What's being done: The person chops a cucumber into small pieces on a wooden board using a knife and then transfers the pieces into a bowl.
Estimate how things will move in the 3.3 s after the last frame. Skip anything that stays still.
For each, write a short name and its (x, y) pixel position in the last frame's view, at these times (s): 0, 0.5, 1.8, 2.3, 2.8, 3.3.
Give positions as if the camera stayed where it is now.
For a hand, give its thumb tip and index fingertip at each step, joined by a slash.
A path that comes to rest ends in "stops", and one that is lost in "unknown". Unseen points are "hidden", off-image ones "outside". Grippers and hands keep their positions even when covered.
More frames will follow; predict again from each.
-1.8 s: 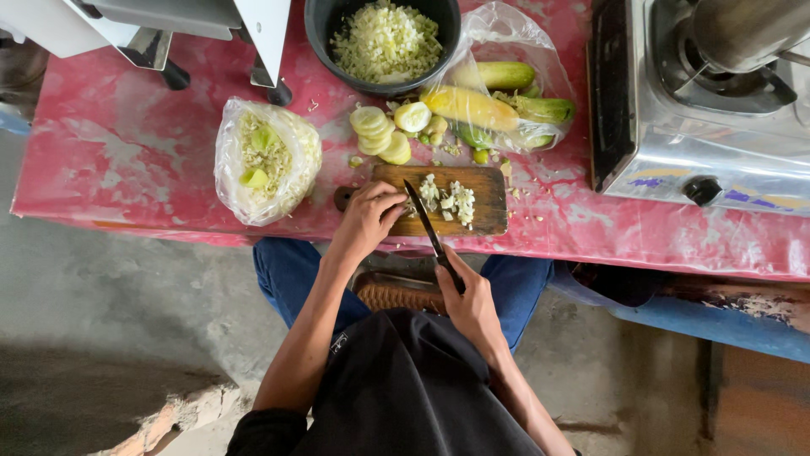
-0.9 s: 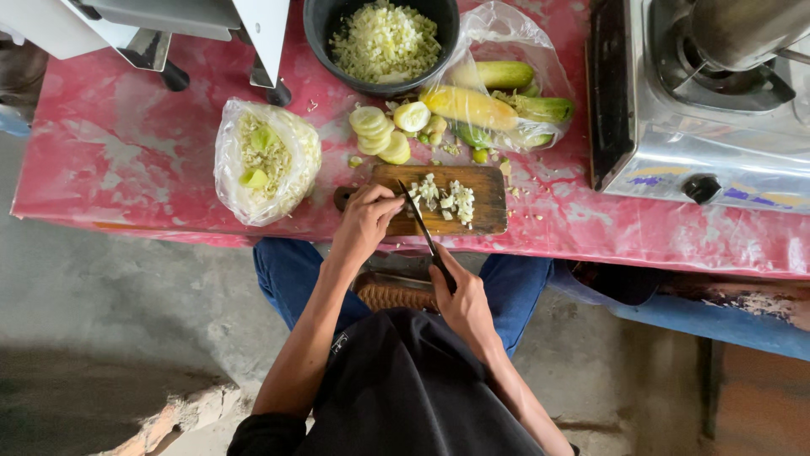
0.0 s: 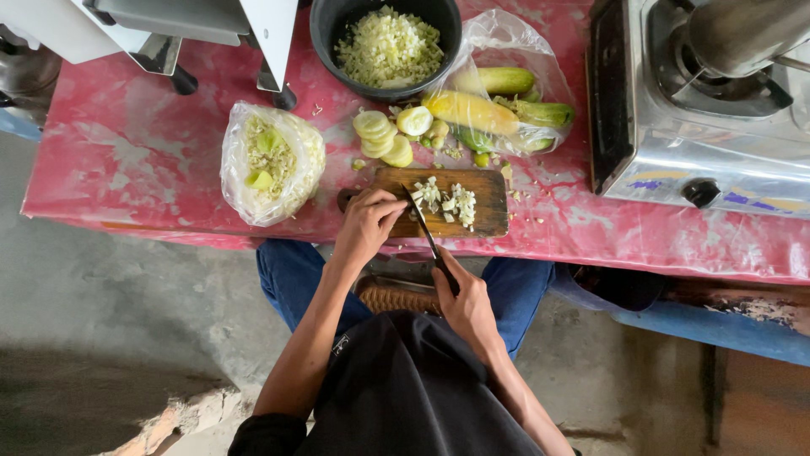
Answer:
black-handled kitchen knife: (430, 241) (429, 242) (469, 230) (465, 234) (470, 227) (491, 228)
left hand: (400, 212)/(403, 204) (397, 215)/(400, 206) (411, 211)/(405, 192) (418, 212)/(416, 180) (415, 249)/(413, 172) (400, 249)/(412, 165)
right hand: (435, 271)/(441, 244) (435, 271)/(443, 247) (468, 264)/(479, 239) (461, 264)/(473, 243) (468, 257)/(478, 238) (489, 264)/(496, 241)

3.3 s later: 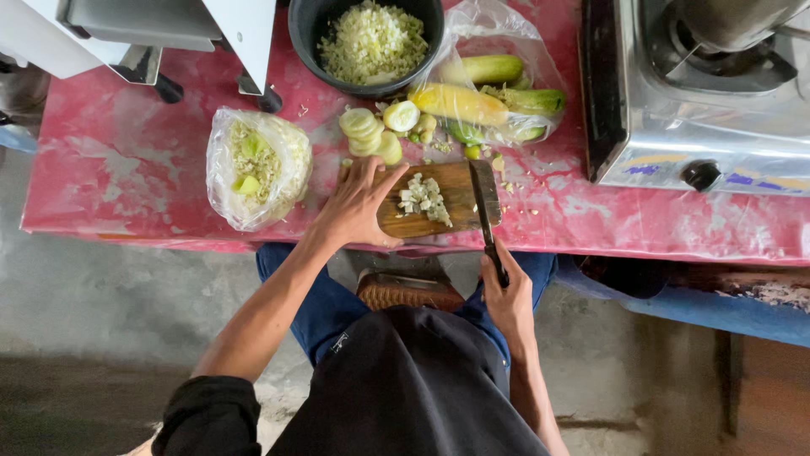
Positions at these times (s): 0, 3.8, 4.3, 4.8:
black-handled kitchen knife: (485, 224) (473, 52) (467, 61) (440, 73)
wooden cutting board: (428, 199) hidden outside outside
right hand: (484, 261)/(491, 237) (469, 85)/(466, 61) (464, 91)/(459, 71) (442, 92)/(439, 71)

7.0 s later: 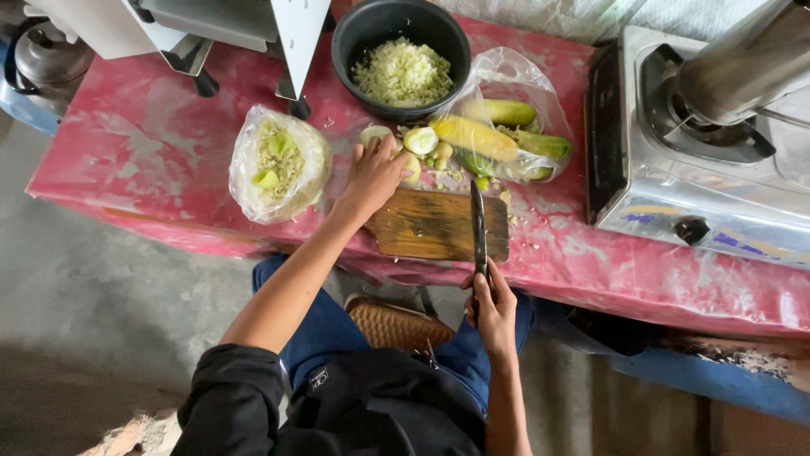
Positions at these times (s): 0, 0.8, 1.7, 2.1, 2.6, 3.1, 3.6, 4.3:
black-handled kitchen knife: (480, 243) (478, 246) (476, 249) (480, 250) (478, 253) (476, 261) (471, 262) (470, 248)
round cucumber slice: hidden hidden hidden (406, 147) (436, 212) (444, 218) stops
left hand: (408, 173)/(407, 157) (411, 172)/(405, 167) (403, 162)/(400, 164) (409, 151)/(409, 152) (426, 205)/(422, 191) (443, 236)/(441, 207) stops
right hand: (480, 277)/(479, 256) (479, 278)/(478, 254) (476, 280)/(474, 258) (479, 283)/(477, 260) (475, 288)/(485, 265) (473, 294)/(486, 272) (469, 295)/(480, 273) (469, 278)/(478, 255)

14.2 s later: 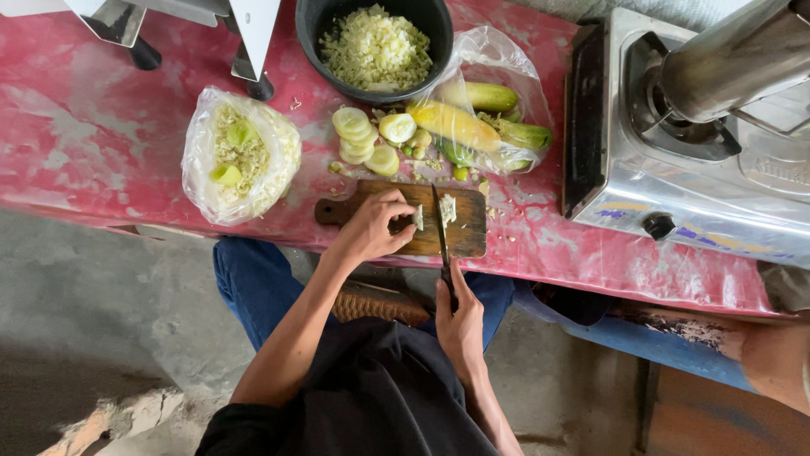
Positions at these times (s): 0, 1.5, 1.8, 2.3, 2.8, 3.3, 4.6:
black-handled kitchen knife: (444, 248) (444, 245) (433, 247) (429, 242) (428, 237) (444, 248) (478, 260)
round cucumber slice: (418, 217) (417, 211) (417, 210) (415, 212) (416, 212) (416, 209) (444, 206)
left hand: (412, 226)/(412, 212) (412, 220)/(413, 205) (409, 220)/(410, 209) (410, 219)/(410, 212) (411, 218)/(410, 213) (411, 217)/(414, 210) (441, 219)/(438, 198)
right hand: (440, 281)/(453, 256) (440, 279)/(451, 252) (433, 281)/(444, 255) (427, 278)/(438, 251) (428, 273)/(438, 246) (441, 279)/(455, 254) (475, 293)/(484, 267)

